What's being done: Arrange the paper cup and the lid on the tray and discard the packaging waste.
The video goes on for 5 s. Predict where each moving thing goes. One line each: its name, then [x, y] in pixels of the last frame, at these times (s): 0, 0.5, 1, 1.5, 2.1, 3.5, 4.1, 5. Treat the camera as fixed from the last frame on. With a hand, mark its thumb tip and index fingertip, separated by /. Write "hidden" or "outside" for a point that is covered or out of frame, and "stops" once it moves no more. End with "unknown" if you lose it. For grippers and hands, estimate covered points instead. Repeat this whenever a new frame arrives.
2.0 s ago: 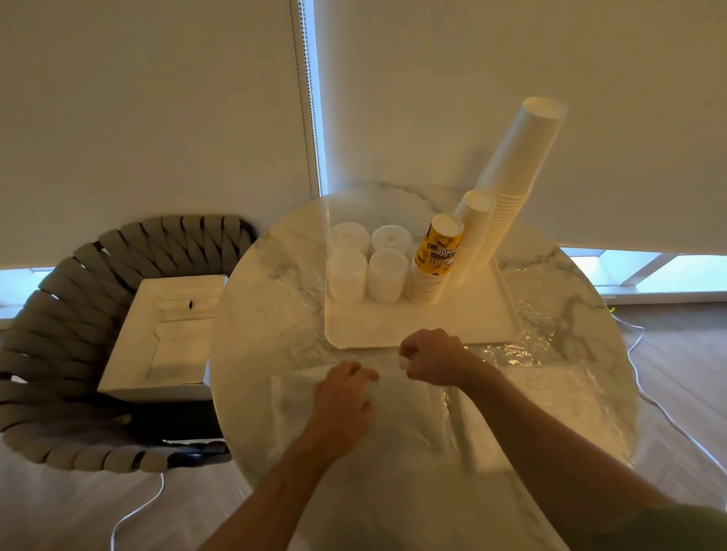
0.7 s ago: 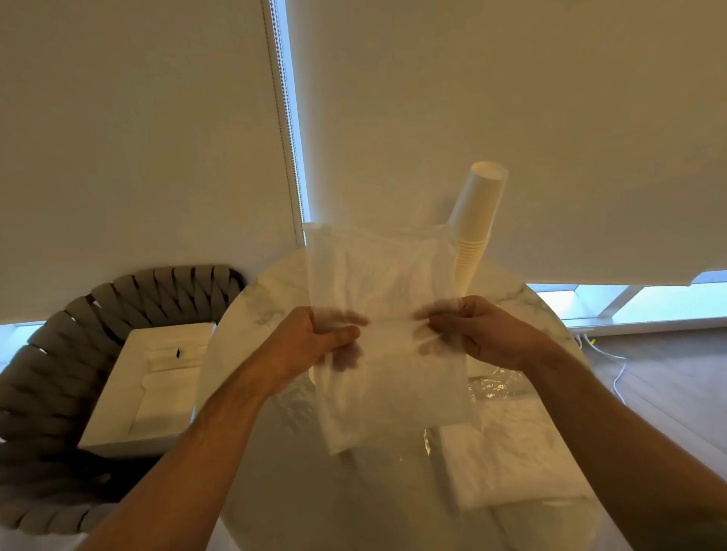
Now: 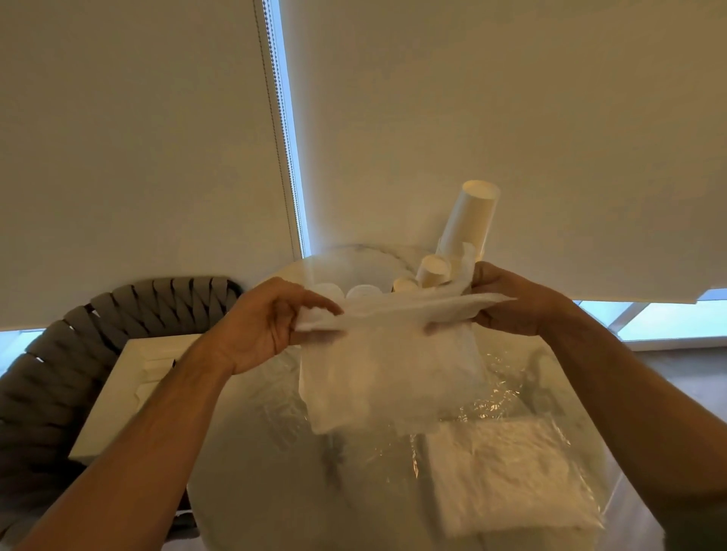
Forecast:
frosted white plastic bag: [389, 352] [429, 356] [438, 303] [425, 307] [427, 338] [402, 333] [583, 360] [639, 479]
left hand: [322, 290]/[334, 313] [393, 358]/[424, 315] [419, 325]/[417, 257] [396, 304]/[402, 293] [362, 306]/[385, 310] [392, 347]/[393, 310] [563, 399]/[579, 332] [615, 447]/[603, 385]
right hand: [435, 308]/[441, 310] [451, 289]/[424, 275] [498, 266]/[425, 286] [446, 303]/[425, 295] [466, 316]/[447, 309] [433, 346]/[422, 304] [610, 388]/[599, 322] [652, 500]/[654, 481]

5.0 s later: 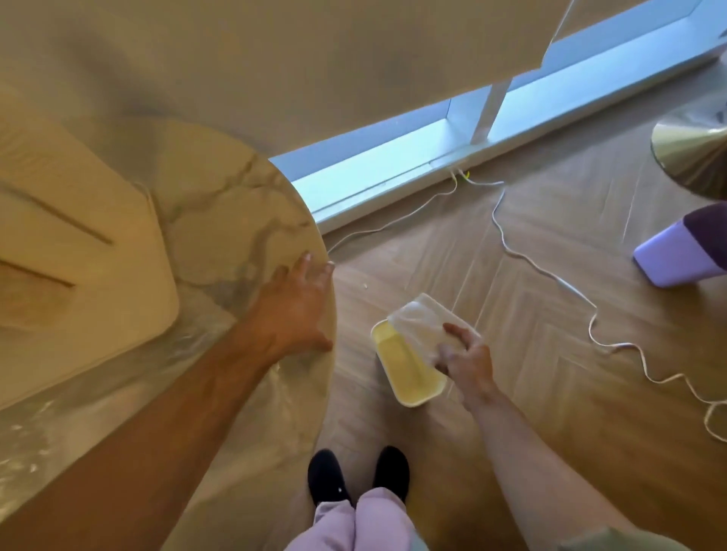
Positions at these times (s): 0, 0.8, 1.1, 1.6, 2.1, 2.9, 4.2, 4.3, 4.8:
frosted white plastic bag: [429, 329] [407, 352] [399, 353] stops
white wrapper with red print: [177, 444] [177, 444] [177, 444] [177, 444] [194, 435] [48, 443] outside outside outside
left hand: [339, 337]/[334, 254] [330, 368]/[324, 275] [347, 341]/[342, 249] [268, 351]/[260, 292] [189, 417]/[184, 363] [40, 391]/[78, 376] outside outside outside
right hand: [441, 347]/[445, 325] [416, 380]/[417, 362] [416, 351]/[411, 336] [303, 352]/[303, 343] [250, 400]/[269, 406] [41, 418]/[185, 327] [94, 358]/outside [86, 355]/outside outside

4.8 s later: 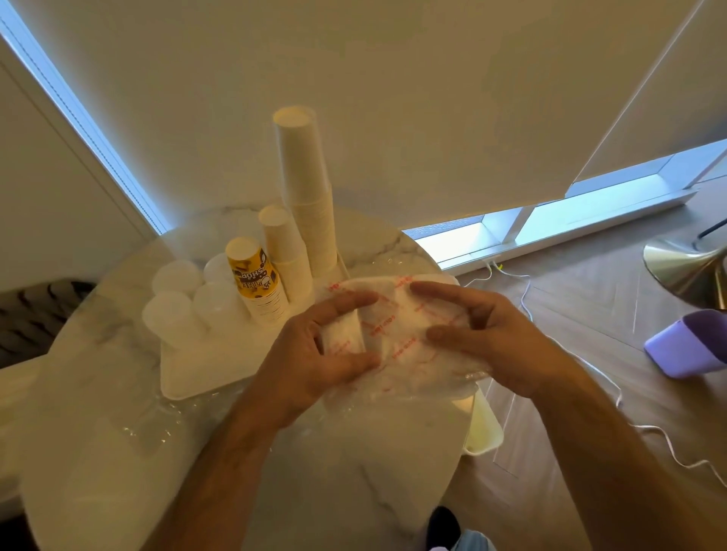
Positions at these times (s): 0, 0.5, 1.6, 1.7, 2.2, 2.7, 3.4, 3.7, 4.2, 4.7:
white wrapper with red print: [400, 339] [425, 346] [517, 403] [505, 411] [467, 401] [481, 403] hidden hidden hidden hidden
clear plastic wrapper: [222, 418] [222, 418] [222, 418] [222, 418] [222, 418] [222, 418] [222, 418] [295, 403] [292, 410] [311, 438]
left hand: [386, 363]/[380, 297] [385, 408]/[384, 293] [485, 358]/[465, 323] [476, 357]/[465, 321] [473, 354]/[467, 322] [470, 357]/[469, 330] [346, 463]/[352, 453] [265, 511]/[270, 474] [257, 512]/[260, 493] [313, 460]/[302, 418]
right hand: [430, 333]/[414, 288] [476, 370]/[450, 289] [529, 420]/[532, 395] [515, 429]/[518, 404] [469, 426]/[472, 411] [493, 418]/[490, 398] [407, 423]/[392, 408] [337, 412]/[330, 401] [349, 432]/[343, 427] [380, 376]/[369, 365]

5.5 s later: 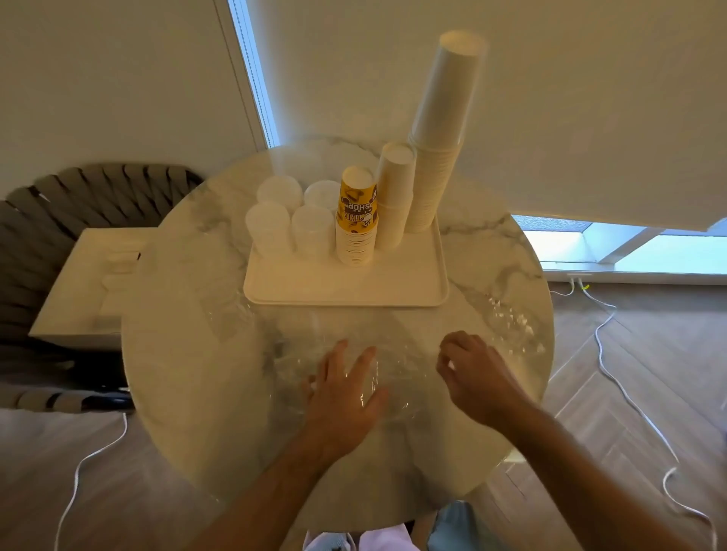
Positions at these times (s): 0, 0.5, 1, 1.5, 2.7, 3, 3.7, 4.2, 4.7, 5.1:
clear plastic wrapper: [363, 384] [339, 377] [331, 385] [329, 384] [320, 382] [324, 373] [350, 383] [344, 383] [342, 382] [334, 382]
clear plastic wrapper: [500, 327] [409, 377] [401, 383] [402, 380] [406, 376] hidden hidden hidden hidden hidden
clear plastic wrapper: [225, 309] [225, 309] [225, 309] [225, 309] [200, 352] [241, 402] [350, 385] hidden hidden hidden
left hand: [386, 384]/[376, 343] [314, 390]/[322, 357] [288, 391]/[302, 354] [287, 393]/[300, 353] [274, 359]/[279, 336] [339, 396]/[344, 357] [319, 402]/[329, 367] [321, 369]/[321, 339] [327, 356]/[318, 354] [296, 380]/[291, 339]
right hand: [439, 360]/[436, 358] [313, 403]/[318, 397] [345, 397]/[342, 362] [343, 392]/[342, 363] [338, 389]/[341, 358] [337, 350]/[340, 360] [413, 370]/[408, 371] [375, 382]/[379, 344] [365, 386]/[372, 351] [371, 390]/[374, 351]

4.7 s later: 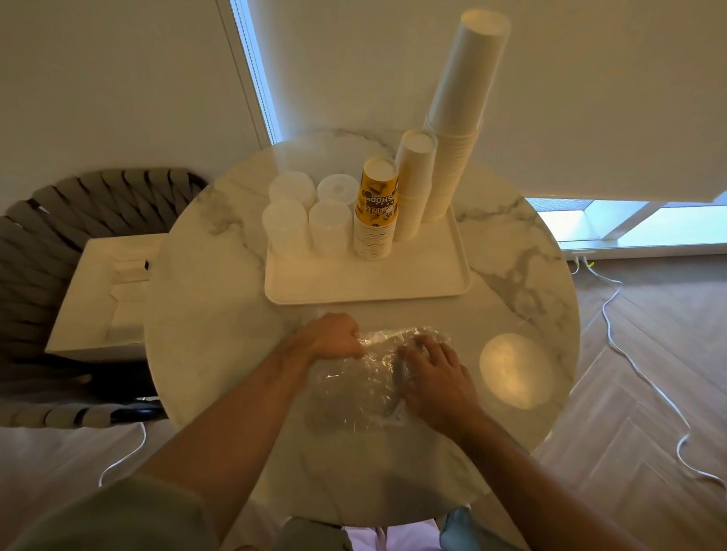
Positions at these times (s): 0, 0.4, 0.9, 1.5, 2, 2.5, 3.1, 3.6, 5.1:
clear plastic wrapper: [377, 378] [370, 379] [374, 381] [373, 375] [374, 377] [403, 368] [419, 375] stops
left hand: [357, 352]/[349, 351] [330, 379]/[321, 338] [337, 385]/[340, 366] [343, 391]/[338, 339] [342, 402]/[335, 325] [391, 383]/[387, 306] [398, 383]/[392, 307] [457, 388]/[448, 310] [402, 353]/[390, 346]
right hand: [398, 380]/[400, 344] [403, 383]/[402, 344] [402, 379]/[401, 343] [404, 381]/[400, 343] [397, 384]/[392, 349] [395, 377]/[394, 344] [428, 387]/[423, 348] [442, 387]/[434, 348] [434, 384]/[426, 350]

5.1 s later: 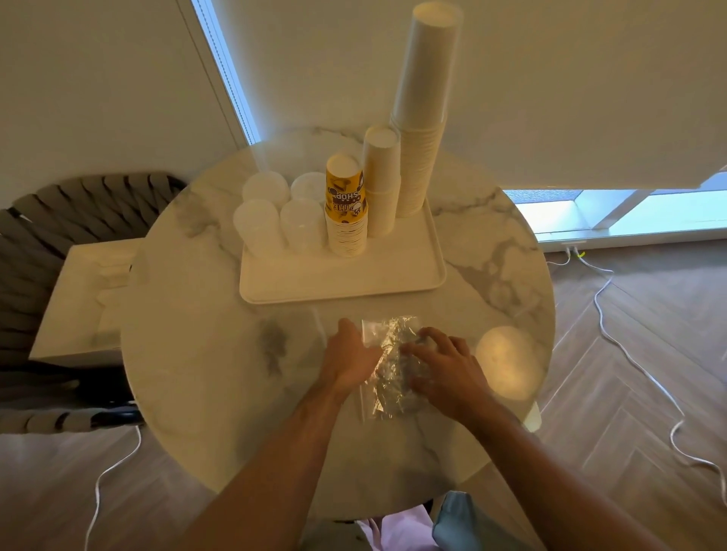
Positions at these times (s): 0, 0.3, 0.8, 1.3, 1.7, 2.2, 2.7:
clear plastic wrapper: [392, 367] [390, 367] [388, 368] [383, 359] [440, 354] [608, 358] [581, 387]
left hand: [375, 348]/[363, 341] [377, 381]/[388, 357] [374, 391]/[379, 326] [363, 376]/[371, 299] [419, 380]/[427, 298] [613, 391]/[591, 290] [566, 331]/[568, 300]
right hand: [408, 378]/[400, 344] [408, 381]/[401, 344] [417, 359]/[408, 338] [418, 357]/[396, 322] [462, 356]/[453, 314] [640, 387]/[628, 324] [606, 402]/[586, 367]

